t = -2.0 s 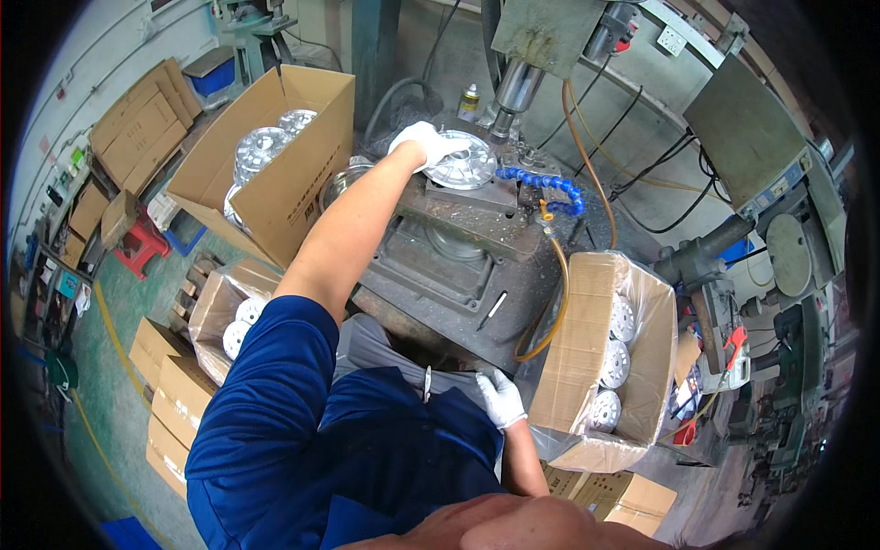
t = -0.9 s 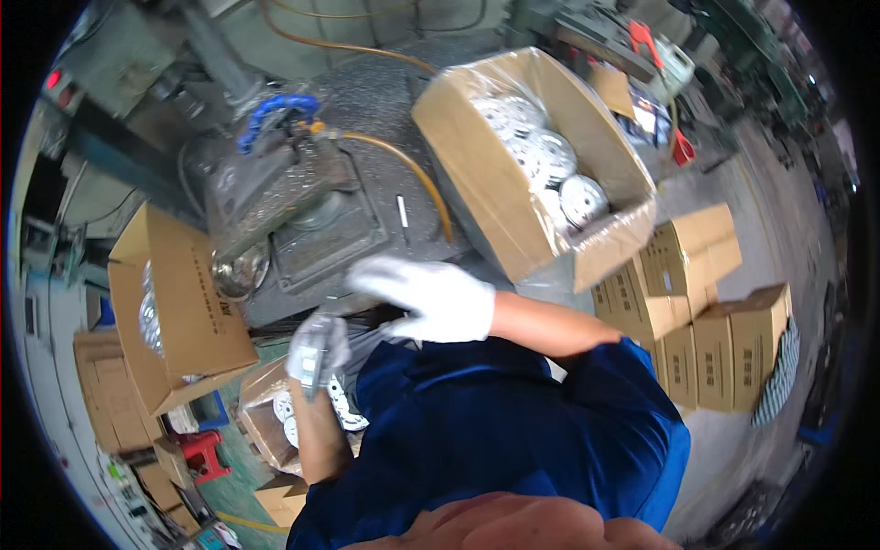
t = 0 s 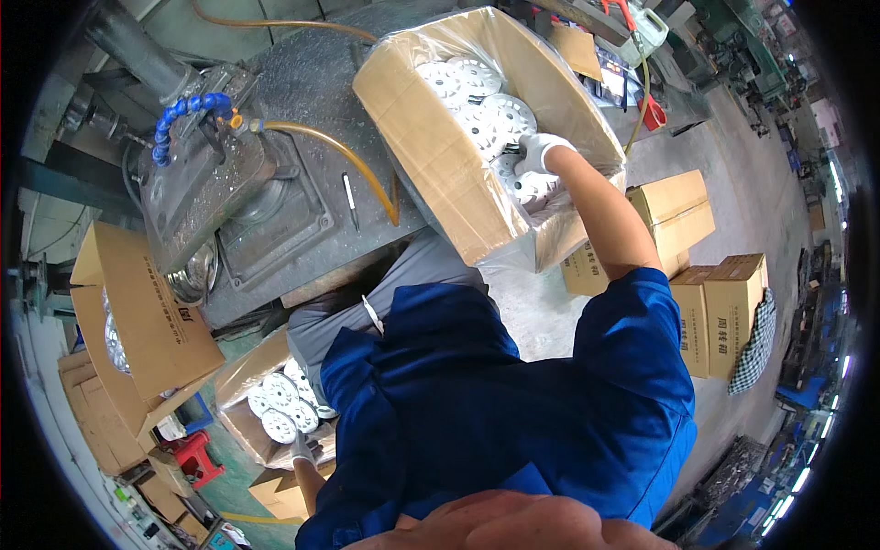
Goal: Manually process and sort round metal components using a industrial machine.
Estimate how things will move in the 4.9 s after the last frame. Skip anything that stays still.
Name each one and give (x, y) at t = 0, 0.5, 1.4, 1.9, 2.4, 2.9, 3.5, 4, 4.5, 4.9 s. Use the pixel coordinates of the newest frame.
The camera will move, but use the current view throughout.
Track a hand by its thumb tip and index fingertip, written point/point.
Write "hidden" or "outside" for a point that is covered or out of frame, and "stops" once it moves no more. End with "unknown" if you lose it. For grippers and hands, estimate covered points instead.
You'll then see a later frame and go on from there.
round silver metal disc: hidden (283, 405) (292, 430) (271, 392) (293, 270) (259, 286) (178, 168) (185, 160) stops
left hand: (294, 427)/(306, 435) (336, 414)/(342, 411) (296, 421)/(301, 414) (265, 409)/(262, 402) (262, 332)/(255, 306) (240, 303)/(199, 304) (153, 167)/(134, 197) (163, 156)/(149, 186) stops
right hand: (520, 174)/(524, 150) (542, 125)/(537, 140) (599, 83)/(597, 77) (366, 333)/(313, 308) (295, 295)/(287, 271) (276, 286)/(267, 274) (354, 302)/(345, 294) (386, 284)/(378, 276) (393, 276)/(387, 264) (391, 290)/(386, 276)

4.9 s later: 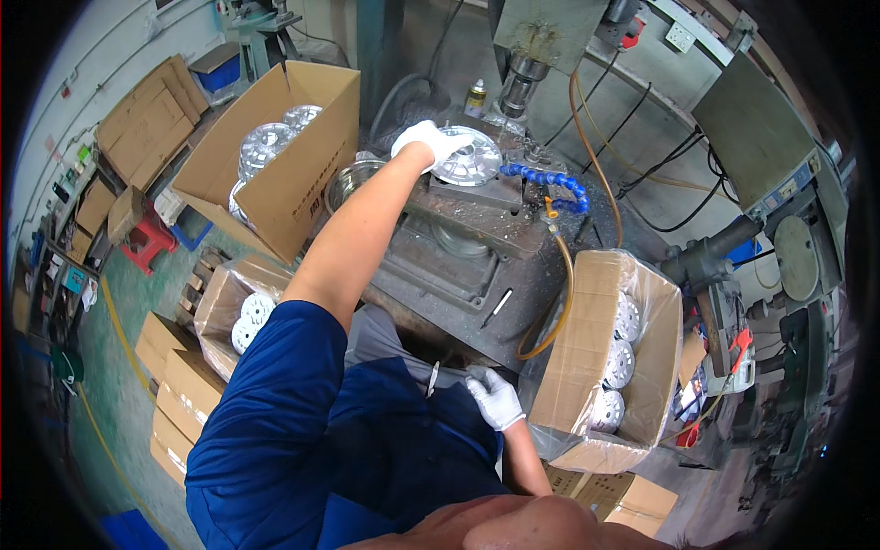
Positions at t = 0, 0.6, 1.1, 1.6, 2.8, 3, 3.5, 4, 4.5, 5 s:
round silver metal disc: (465, 157) (471, 157) (469, 157) (467, 155) (344, 313) (418, 381) (607, 324) (620, 309) (626, 312) (619, 308)
left hand: (472, 142)/(429, 133) (474, 143)/(433, 135) (472, 141)/(431, 133) (472, 141)/(435, 136) (357, 298)/(383, 323) (454, 357)/(458, 373) (448, 323)/(456, 348) (233, 340)/(238, 356) (248, 387)/(247, 398) (252, 382)/(250, 379)
right hand: (468, 382)/(472, 371) (463, 383)/(468, 371) (466, 381)/(471, 367) (470, 381)/(476, 368) (452, 378)/(480, 329) (507, 367)/(511, 349) (641, 342)/(639, 336) (632, 326)/(632, 324) (616, 315)/(634, 330) (611, 306)/(615, 312)

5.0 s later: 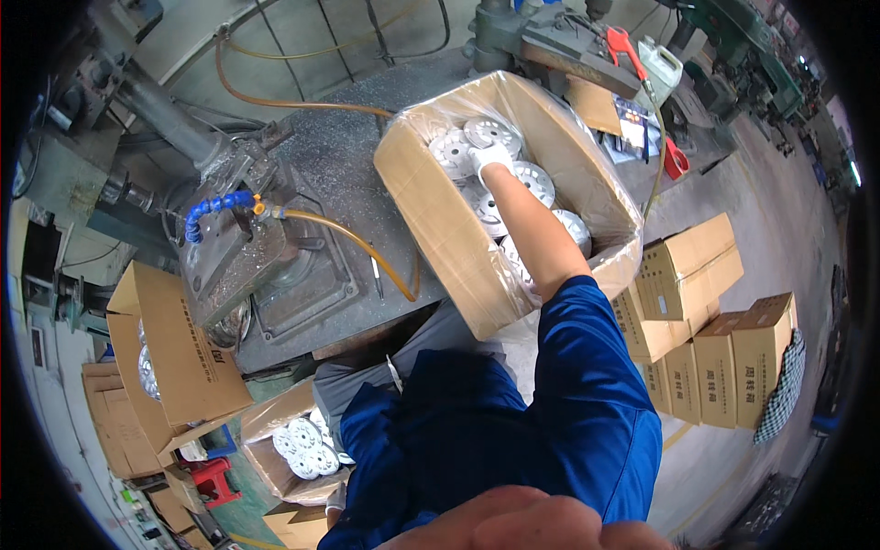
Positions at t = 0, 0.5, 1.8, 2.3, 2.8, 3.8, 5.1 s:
round silver metal disc: hidden hidden (305, 433) (292, 409) (257, 321) (219, 227) (217, 225)
left hand: (342, 482)/(341, 481) (333, 477)/(342, 480) (305, 442)/(312, 444) (274, 425)/(253, 406) (234, 316)/(216, 310) (201, 221)/(191, 242) (198, 220)/(192, 238)
right hand: (476, 149)/(488, 147) (480, 156)/(498, 148) (404, 346)/(414, 334) (288, 369)/(275, 380) (298, 363)/(288, 290) (416, 355)/(404, 328) (417, 358)/(408, 331)

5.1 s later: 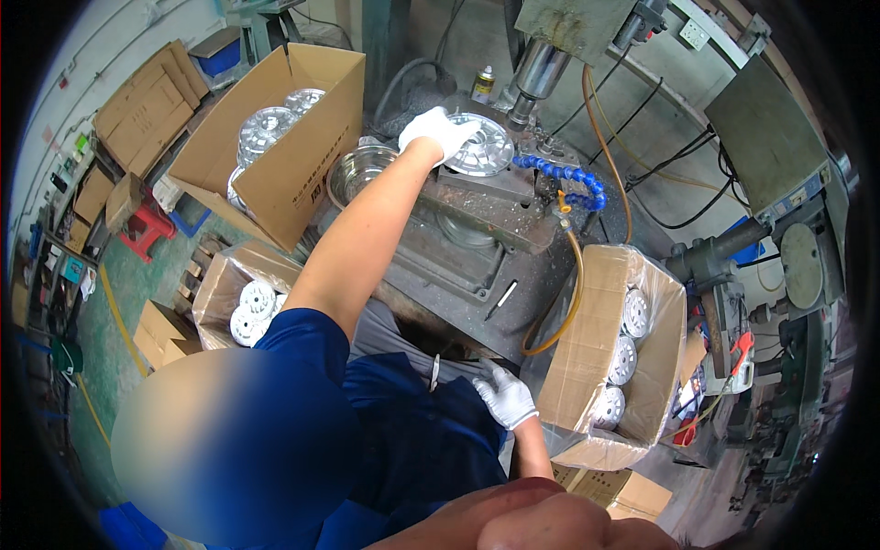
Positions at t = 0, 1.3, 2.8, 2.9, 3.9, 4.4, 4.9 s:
round silver metal disc: (477, 146) (473, 144) (603, 338) (636, 336) hidden hidden hidden
left hand: (480, 127)/(440, 120) (476, 125)/(441, 118) (415, 298)/(424, 310) (391, 296)/(406, 314) (278, 354)/(284, 361) (274, 350)/(281, 348) (264, 345)/(272, 345)
right hand: (476, 383)/(487, 360) (484, 389)/(497, 366) (595, 362)/(604, 349) (645, 354)/(650, 346) (648, 373)/(651, 369) (679, 356)/(683, 355) (677, 342)/(682, 335)

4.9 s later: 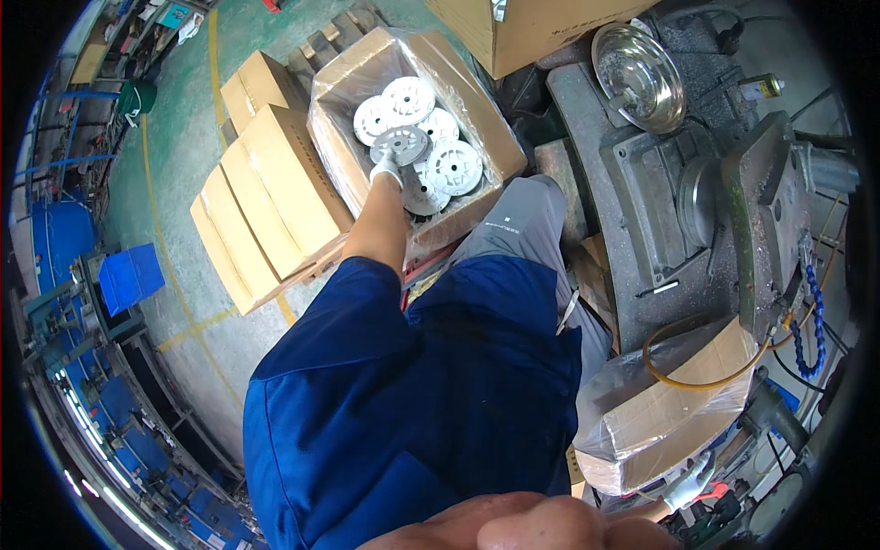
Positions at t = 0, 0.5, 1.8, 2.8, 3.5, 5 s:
round silver metal disc: (399, 147) (585, 226) (773, 165) stops
left hand: (385, 146)/(393, 149) (540, 230)/(548, 204) (792, 169)/(771, 109) (785, 170)/(755, 116) (784, 171)/(754, 118) (788, 177)/(758, 120)
right hand: (708, 457)/(713, 452) (644, 328)/(590, 307) (616, 356)/(622, 337) (599, 359)/(608, 346) (601, 354)/(611, 340) (604, 360)/(614, 347)

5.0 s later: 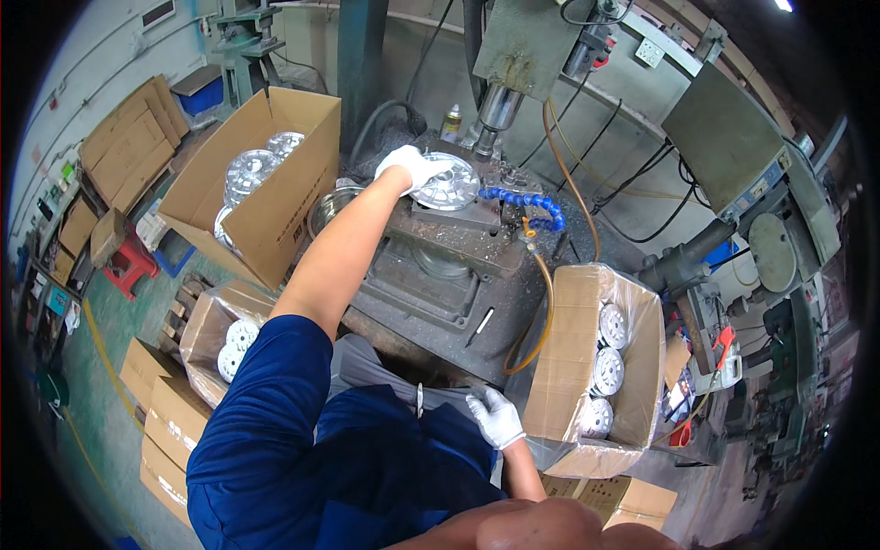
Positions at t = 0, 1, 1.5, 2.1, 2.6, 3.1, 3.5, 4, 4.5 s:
round silver metal disc: (444, 181) (333, 238) (561, 376) (594, 422) (595, 426) hidden hidden hidden (597, 419)
round silver metal disc: hidden hidden hidden hidden hidden (296, 373) (306, 374) (286, 352) (413, 363)
left hand: (452, 169)/(418, 164) (363, 238)/(374, 224) (419, 344)/(423, 351) (281, 333)/(287, 346) (242, 377)/(241, 389) (260, 389)/(272, 401) (297, 371)/(292, 381) (269, 358)/(272, 352) (378, 333)/(385, 288)
right hand: (470, 400)/(475, 387) (478, 414)/(490, 390) (600, 382)/(606, 364) (600, 408)/(605, 401) (585, 408)/(600, 403) (639, 408)/(644, 401) (652, 397)/(656, 392) (529, 405)/(530, 388) (446, 349)/(447, 316)

